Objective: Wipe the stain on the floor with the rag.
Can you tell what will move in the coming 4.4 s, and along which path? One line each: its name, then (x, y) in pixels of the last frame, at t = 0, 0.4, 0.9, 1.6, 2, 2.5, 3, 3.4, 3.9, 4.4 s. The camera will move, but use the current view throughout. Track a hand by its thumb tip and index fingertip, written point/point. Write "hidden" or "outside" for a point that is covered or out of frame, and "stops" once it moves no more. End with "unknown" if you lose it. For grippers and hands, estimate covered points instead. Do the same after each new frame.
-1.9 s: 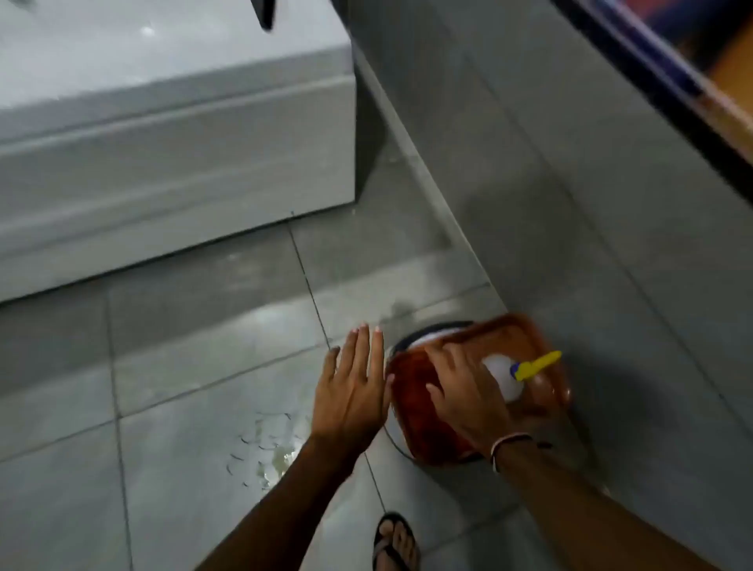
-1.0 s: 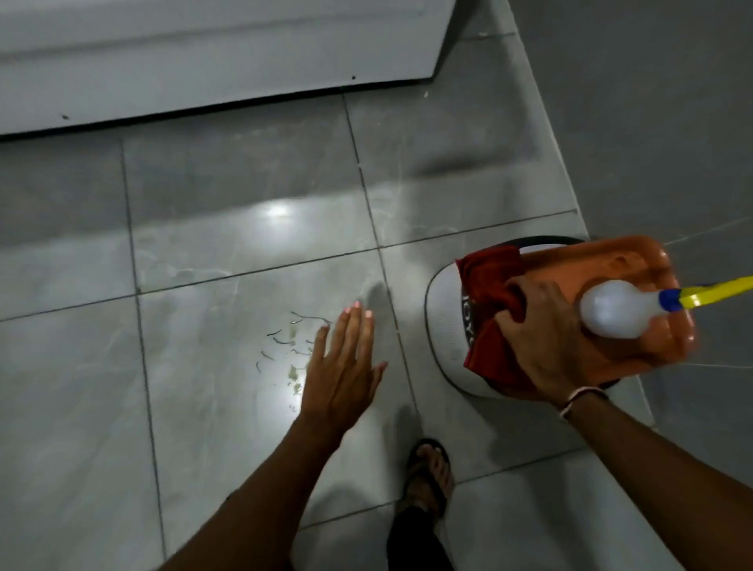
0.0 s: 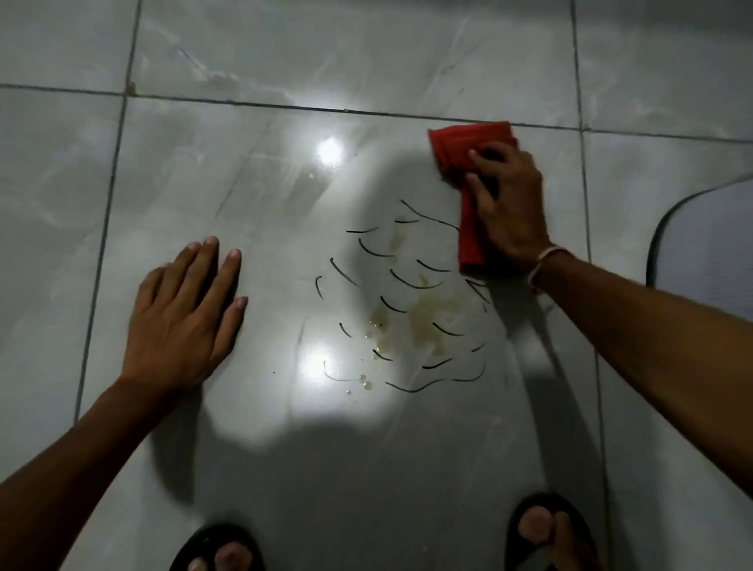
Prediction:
red rag: (475, 188) (361, 445) (427, 192) (389, 178) (362, 381) (357, 437) (383, 229) (370, 245) (343, 362) (380, 339)
right hand: (472, 178)/(475, 155) (357, 462)/(330, 453) (409, 199)/(407, 161) (367, 191)/(368, 151) (351, 469)/(323, 378) (337, 524)/(314, 428) (331, 265)/(348, 203) (335, 289)/(341, 222) (330, 423)/(304, 361) (345, 419)/(346, 333)

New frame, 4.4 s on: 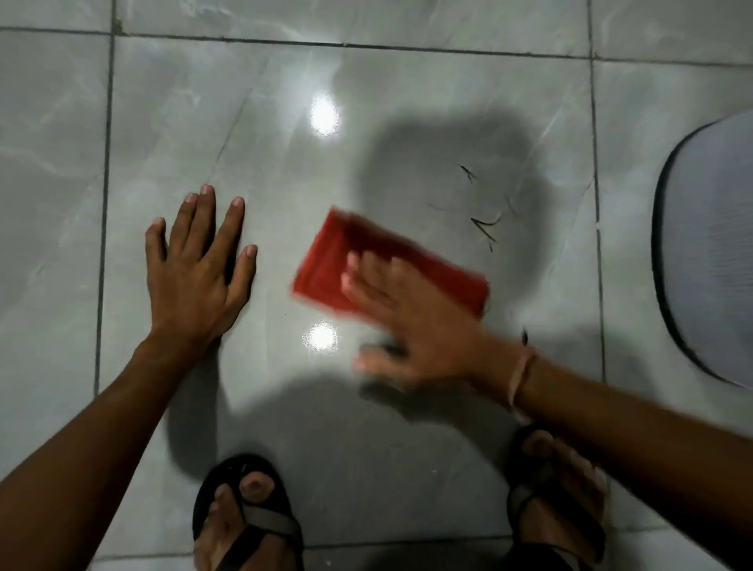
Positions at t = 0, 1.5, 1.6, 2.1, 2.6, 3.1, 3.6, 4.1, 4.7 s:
red rag: (388, 278) (438, 402) (480, 312) (428, 395) (467, 325) (458, 200) (380, 368) (506, 310) (517, 224)
right hand: (357, 353)/(354, 272) (418, 488)/(406, 391) (441, 369)/(453, 282) (422, 493)/(392, 394) (430, 407)/(436, 310) (411, 241)/(435, 173) (364, 443)/(341, 362) (450, 376)/(467, 293) (462, 252)/(484, 196)

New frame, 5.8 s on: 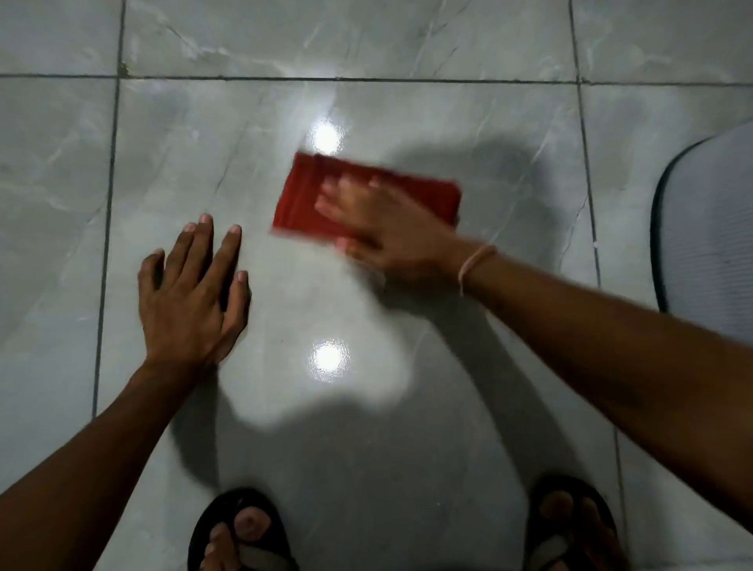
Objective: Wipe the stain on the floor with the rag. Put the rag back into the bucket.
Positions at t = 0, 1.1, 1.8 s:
red rag: (366, 205) (532, 204) (568, 289)
left hand: (236, 270)/(223, 226) (235, 270)/(223, 227) (340, 305)/(314, 236)
right hand: (344, 243)/(328, 195) (509, 223)/(508, 178) (608, 289)/(589, 243)

